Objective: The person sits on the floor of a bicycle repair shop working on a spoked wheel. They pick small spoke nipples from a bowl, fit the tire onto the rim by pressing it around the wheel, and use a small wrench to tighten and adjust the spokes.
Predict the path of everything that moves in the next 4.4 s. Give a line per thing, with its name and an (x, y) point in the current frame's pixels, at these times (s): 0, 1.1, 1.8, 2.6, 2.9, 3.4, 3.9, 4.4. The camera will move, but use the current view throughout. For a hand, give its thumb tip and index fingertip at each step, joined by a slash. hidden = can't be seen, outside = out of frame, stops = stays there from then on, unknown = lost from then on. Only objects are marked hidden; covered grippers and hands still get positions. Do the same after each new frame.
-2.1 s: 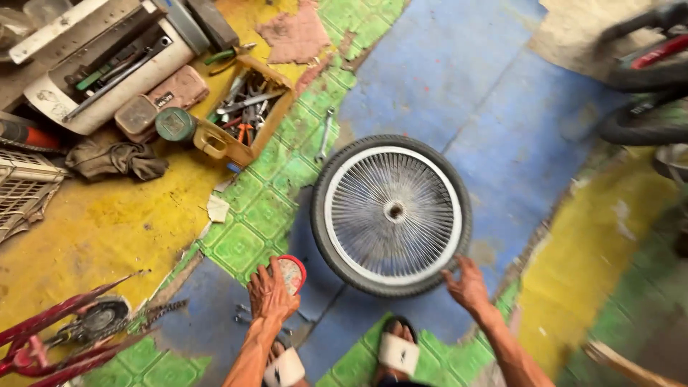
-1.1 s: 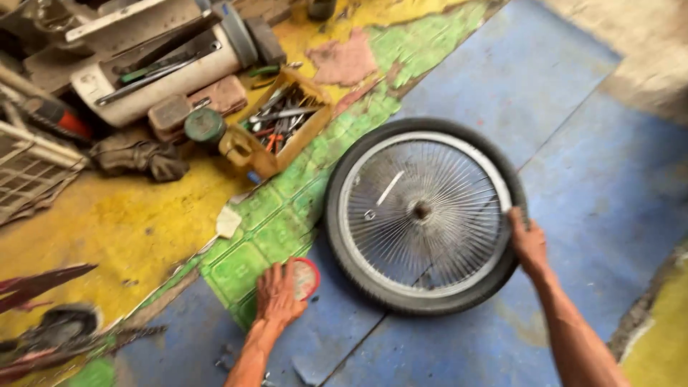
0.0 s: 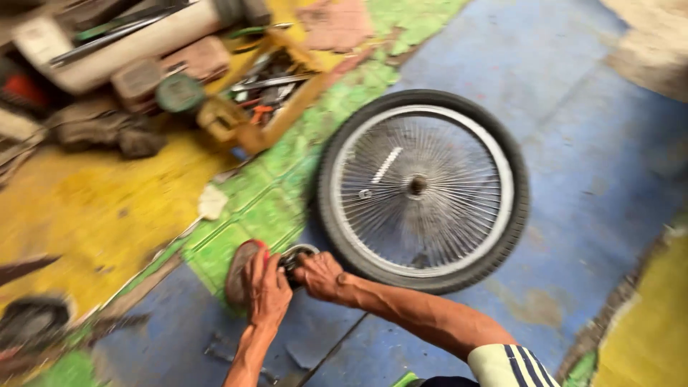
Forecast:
small metal valve tool: hidden (434, 250) (426, 258) (424, 261) (424, 261) (424, 260) hidden hidden
left hand: (283, 266)/(280, 248) (425, 280)/(423, 266) (417, 279)/(421, 265) (431, 278)/(422, 267) (431, 279)/(423, 266) (433, 280)/(422, 270) (434, 259)/(421, 245) (432, 274)/(425, 259)
right hand: (291, 273)/(292, 272) (444, 260)/(439, 246) (428, 252)/(430, 250) (426, 252)/(435, 253) (425, 248)/(432, 248) (421, 255)/(430, 247) (426, 238)/(424, 239) (361, 255)/(362, 246)

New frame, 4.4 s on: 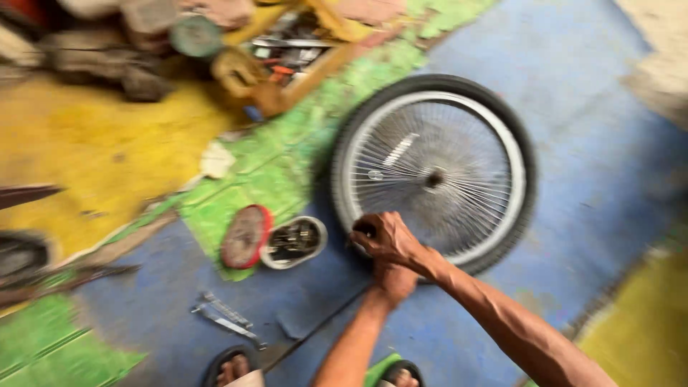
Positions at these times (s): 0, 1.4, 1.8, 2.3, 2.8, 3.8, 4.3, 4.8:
left hand: (424, 266)/(419, 251) (415, 273)/(411, 256) (417, 276)/(409, 257) (416, 271)/(409, 257) (418, 277)/(407, 261) (411, 262)/(411, 258) (413, 277)/(410, 260) (412, 270)/(414, 253)
right hand: (358, 238)/(360, 230) (429, 244)/(429, 245) (432, 244)/(432, 246) (430, 248)/(428, 245) (427, 243)/(428, 246) (423, 229)/(428, 243) (418, 239)/(417, 240) (416, 237)/(423, 235)

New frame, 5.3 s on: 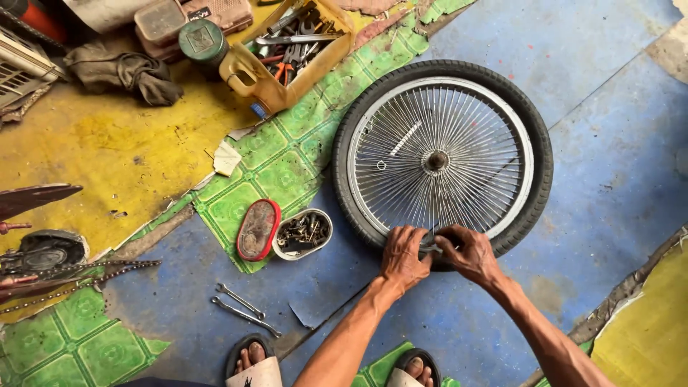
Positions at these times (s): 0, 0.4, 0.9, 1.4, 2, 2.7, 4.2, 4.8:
small metal valve tool: (429, 247) (421, 238) (358, 237) (338, 244) (359, 263) (376, 262) (331, 242) hidden
left hand: (430, 255)/(423, 233) (423, 246)/(415, 232) (311, 243)/(307, 231) (333, 256)/(323, 238) (356, 263)/(353, 264) (371, 258)/(366, 265) (312, 238)/(306, 233) (317, 237)/(304, 230)
right hand: (437, 237)/(438, 232) (430, 232)/(429, 238) (366, 239)/(364, 229) (342, 246)/(343, 235) (361, 261)/(358, 262) (379, 263)/(377, 260) (329, 246)/(328, 237) (337, 240)/(323, 220)

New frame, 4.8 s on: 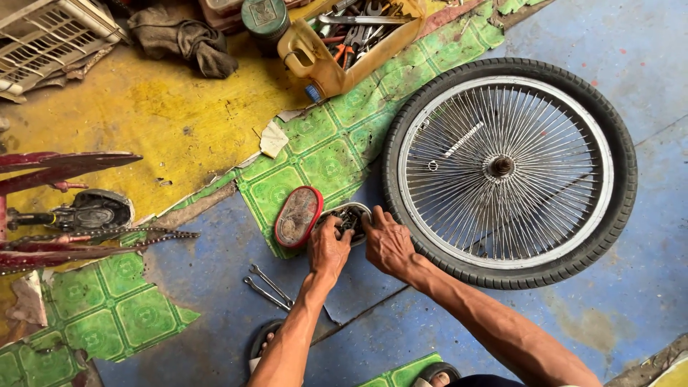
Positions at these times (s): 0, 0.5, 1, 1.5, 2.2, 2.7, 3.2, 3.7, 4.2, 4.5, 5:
left hand: (353, 229)/(341, 220) (353, 236)/(349, 223) (352, 236)/(349, 227) (337, 227)/(335, 223) (332, 250)/(329, 244) (330, 252)/(327, 245) (326, 250)/(324, 239) (337, 253)/(334, 246) (335, 249)/(333, 238) (332, 251)/(330, 239) (330, 252)/(328, 242)
right hand: (374, 235)/(362, 212) (376, 247)/(362, 232) (386, 235)/(369, 215) (382, 238)/(362, 220) (377, 259)/(362, 237) (368, 256)/(364, 240) (358, 251)/(363, 239) (366, 250)/(345, 227) (367, 244)/(346, 214) (366, 242)/(342, 218) (365, 241)/(348, 226)

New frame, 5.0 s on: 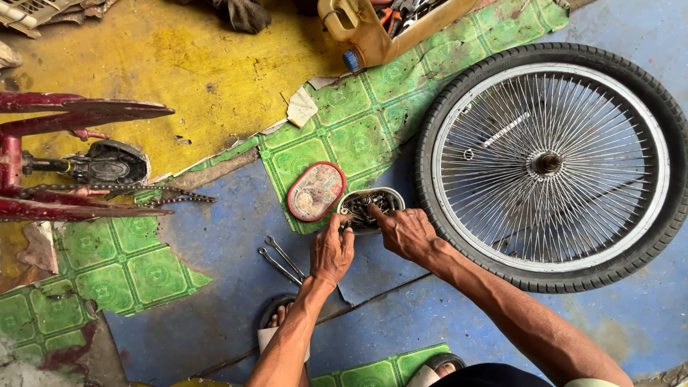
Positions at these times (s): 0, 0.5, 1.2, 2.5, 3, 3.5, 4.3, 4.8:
small metal valve tool: hidden hidden hidden hidden (523, 240) (504, 245) hidden hidden
left hand: (348, 228)/(347, 217) (350, 222)/(345, 214) (356, 215)/(348, 207) (451, 234)/(445, 221) (497, 256)/(496, 235) (505, 261)/(506, 239) (511, 265)/(505, 251) (510, 297)/(503, 248)
right hand: (386, 221)/(370, 204) (401, 214)/(400, 217) (401, 211)/(384, 197) (537, 215)/(534, 205) (526, 238)/(530, 229) (513, 241)/(512, 242) (506, 230)/(513, 236) (548, 234)/(550, 240)

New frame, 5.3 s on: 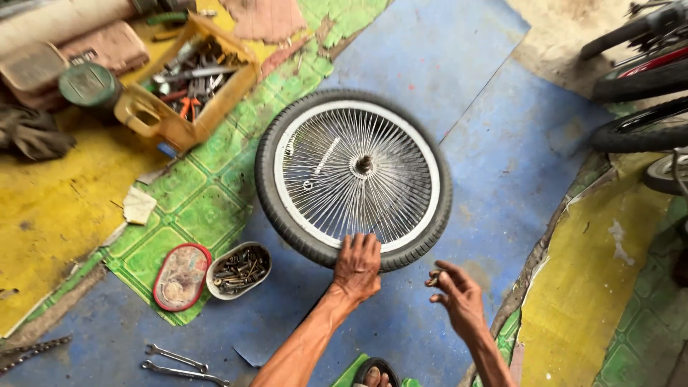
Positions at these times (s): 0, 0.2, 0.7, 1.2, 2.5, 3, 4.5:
spoked bicycle wheel with black tire: (357, 175) (367, 168) (398, 218) (329, 237) (368, 247) (435, 257) (354, 207)
small metal valve tool: (434, 277) (425, 274) (408, 239) (309, 217) hidden (482, 233) (299, 198)
left hand: (371, 274)/(373, 252) (389, 261)/(387, 233) (368, 172)/(357, 176) (247, 201)/(248, 197) (303, 237)/(293, 216) (367, 259)/(413, 242) (287, 176)/(254, 136)
right hand: (441, 272)/(435, 263) (438, 267)/(427, 258) (423, 250)/(418, 236) (322, 223)/(316, 210) (410, 223)/(410, 216) (502, 240)/(495, 232) (311, 202)/(304, 196)

